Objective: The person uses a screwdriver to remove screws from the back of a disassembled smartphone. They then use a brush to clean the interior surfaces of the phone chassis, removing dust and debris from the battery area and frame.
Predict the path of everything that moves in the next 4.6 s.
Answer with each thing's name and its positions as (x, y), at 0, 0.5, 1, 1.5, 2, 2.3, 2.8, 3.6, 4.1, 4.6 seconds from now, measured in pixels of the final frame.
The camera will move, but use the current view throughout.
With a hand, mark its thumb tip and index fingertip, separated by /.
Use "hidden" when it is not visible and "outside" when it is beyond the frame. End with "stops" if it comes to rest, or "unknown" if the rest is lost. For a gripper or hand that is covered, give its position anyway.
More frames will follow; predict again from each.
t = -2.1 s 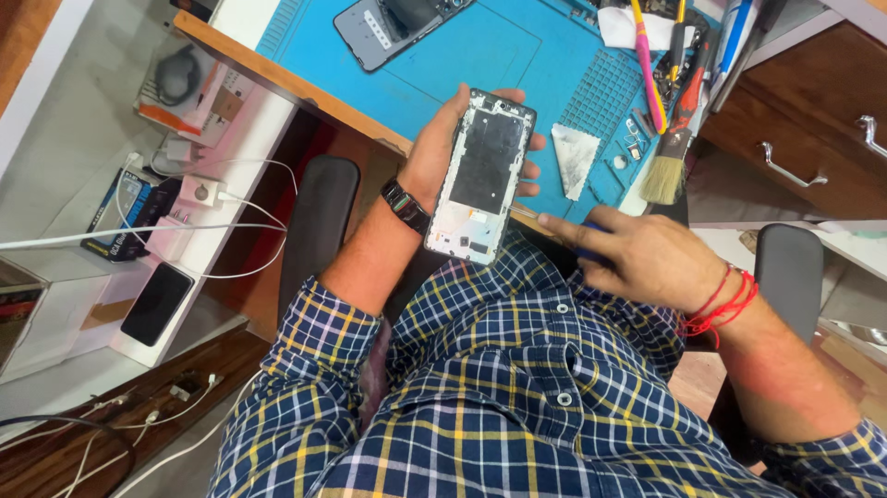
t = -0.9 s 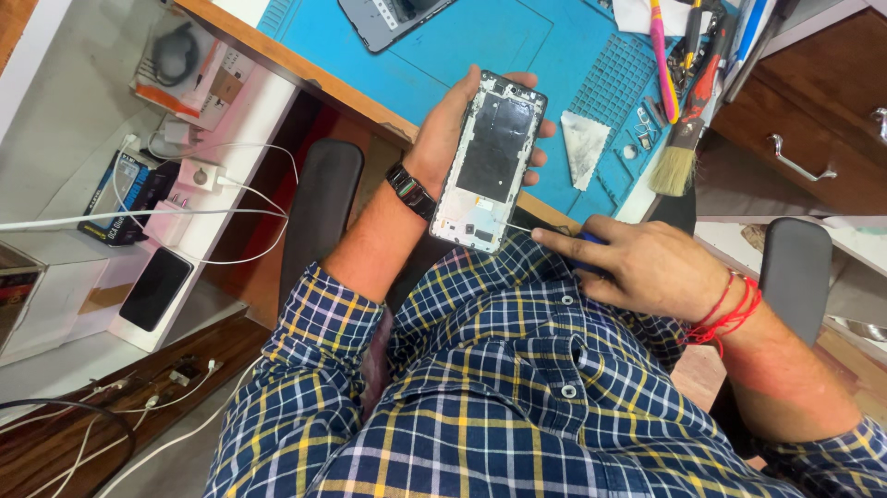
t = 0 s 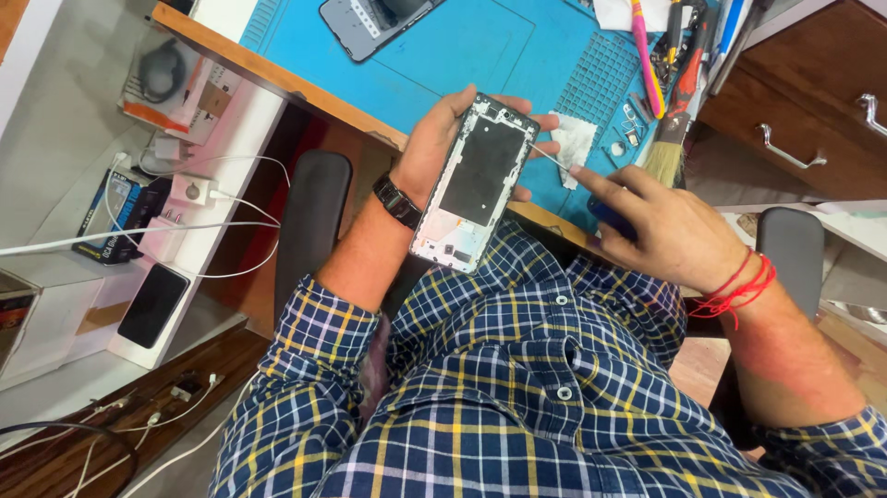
left hand: (467, 85)/(529, 103) (470, 89)/(527, 111) (474, 90)/(528, 114) (472, 92)/(526, 113) (478, 95)/(541, 120) (481, 96)/(546, 119) (484, 98)/(550, 123) (487, 98)/(551, 125) stops
right hand: (596, 241)/(576, 170) (596, 236)/(574, 169) (597, 238)/(571, 173) (595, 238)/(573, 171) (589, 233)/(566, 165) (590, 232)/(564, 166) (587, 233)/(565, 160) (586, 228)/(564, 157) stops

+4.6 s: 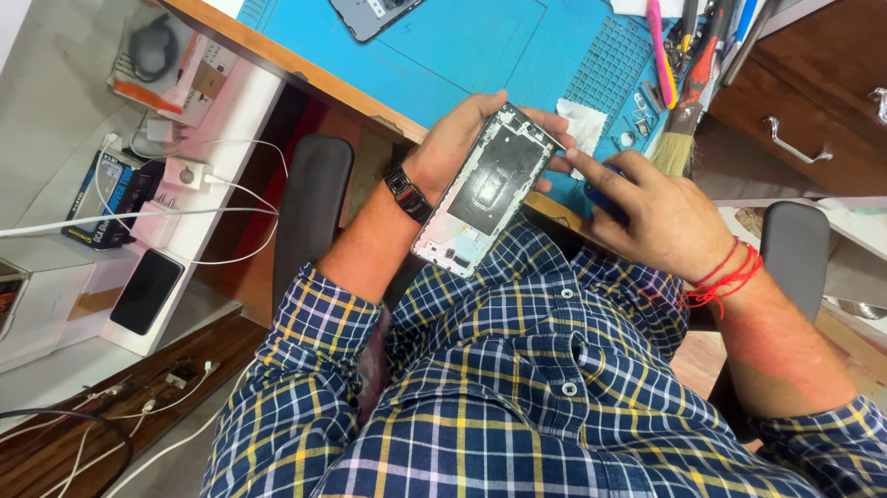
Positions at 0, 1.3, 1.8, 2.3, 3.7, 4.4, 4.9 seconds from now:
blue electric screwdriver: (607, 201) (594, 203) (590, 207) (594, 206) (578, 213) (591, 198) (594, 197)
left hand: (500, 94)/(565, 121) (510, 107)/(548, 140) (510, 105)/(547, 139) (510, 107)/(546, 139) (506, 102)/(537, 133) (507, 105)/(537, 133) (509, 103)/(546, 134)
right hand: (586, 221)/(573, 152) (581, 222)/(553, 153) (579, 231)/(549, 165) (581, 228)/(553, 157) (566, 250)/(525, 191) (576, 216)/(554, 149) (577, 214)/(558, 145)

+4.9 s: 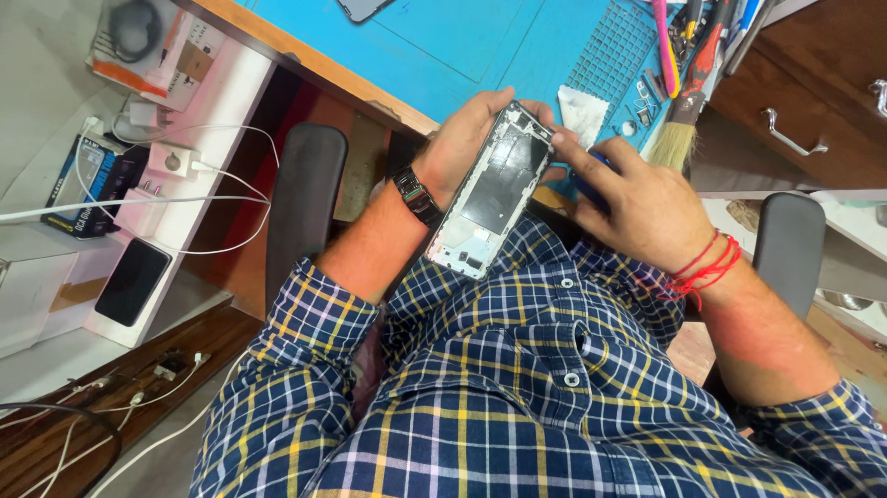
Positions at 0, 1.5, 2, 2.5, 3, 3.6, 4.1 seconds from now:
disassembled smartphone chassis: (489, 190) (498, 188) (513, 185) (515, 183) (502, 162) (491, 149) (490, 146)
blue electric screwdriver: (595, 188) (600, 201) (557, 221) (552, 224) (549, 240) (551, 259) (563, 279)
left hand: (509, 89)/(547, 122) (479, 65)/(538, 119) (467, 73)/(533, 101) (459, 71)/(530, 102) (435, 54)/(505, 79) (413, 45)/(479, 63) (418, 45)/(474, 63)
right hand: (576, 206)/(560, 134) (585, 205)/(565, 130) (545, 218)/(527, 144) (539, 222)/(521, 146) (537, 243)/(507, 166) (536, 264)/(496, 188) (556, 291)/(508, 213)

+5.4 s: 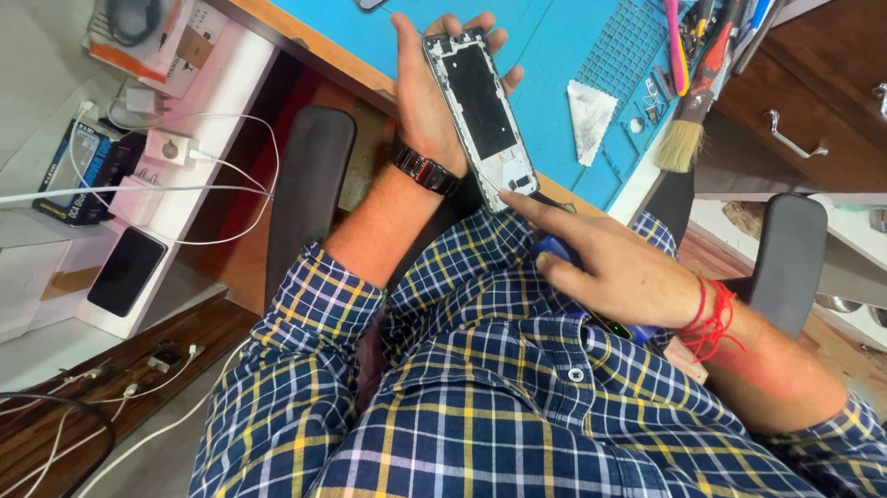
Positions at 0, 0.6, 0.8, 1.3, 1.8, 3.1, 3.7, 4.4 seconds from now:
disassembled smartphone chassis: (480, 119) (478, 118) (479, 119) (477, 123) (489, 121) (554, 219) (551, 160) (554, 167)
blue electric screwdriver: (559, 257) (532, 216) (524, 201) (516, 153) (656, 228) (724, 151) (670, 209) (643, 211)
left hand: (390, 24)/(456, 37) (385, 23)/(457, 35) (385, 24)/(457, 36) (387, 23)/(464, 41) (398, 1)/outside outside/(545, 8) (555, 72)/(611, 72) (554, 77)/(621, 85)
right hand: (547, 264)/(509, 186) (517, 217)/(479, 134) (512, 202)/(477, 121) (499, 159)/(473, 69) (657, 233)/(649, 144) (674, 189)/(700, 84) (645, 231)/(655, 143) (623, 228)/(615, 142)

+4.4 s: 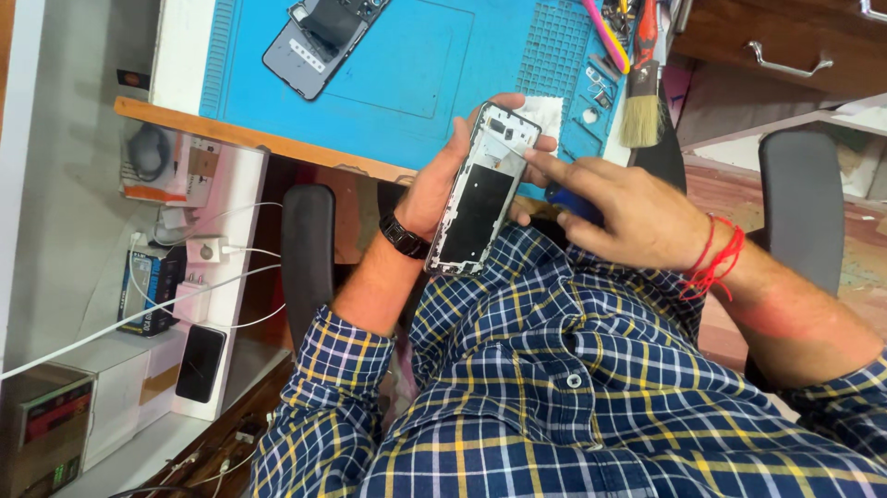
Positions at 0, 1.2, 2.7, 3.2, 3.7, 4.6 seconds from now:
right hand: (566, 223)/(528, 151) (575, 209)/(542, 137) (574, 209)/(541, 136) (572, 207)/(538, 136) stops

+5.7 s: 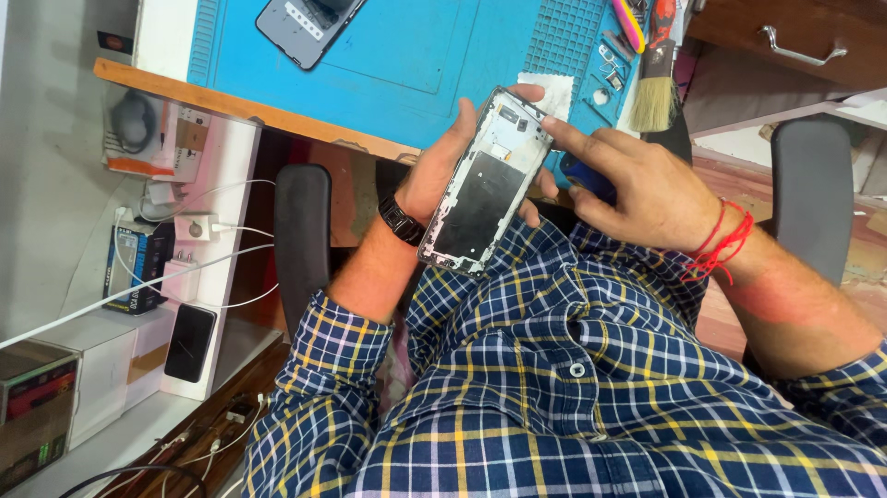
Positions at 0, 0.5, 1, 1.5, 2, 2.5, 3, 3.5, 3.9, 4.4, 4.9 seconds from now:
blue electric screwdriver: (589, 176) (587, 180) (581, 202) (569, 223) (575, 216) (574, 216) (575, 215) (576, 215) (578, 210) (572, 214) (571, 217)
left hand: (458, 97)/(540, 92) (461, 99)/(541, 97) (442, 96)/(534, 91) (432, 92)/(528, 88) (432, 91)/(527, 83) (434, 92)/(530, 84) (433, 93)/(530, 86) (431, 92)/(526, 92) stops
right hand: (578, 197)/(550, 119) (579, 200)/(544, 126) (572, 219)/(528, 152) (566, 237)/(515, 179) (572, 230)/(520, 171) (570, 231)/(516, 173) (571, 232)/(518, 174) (571, 231)/(521, 172) (571, 229)/(525, 164) (562, 227)/(518, 166) (561, 230)/(516, 169)

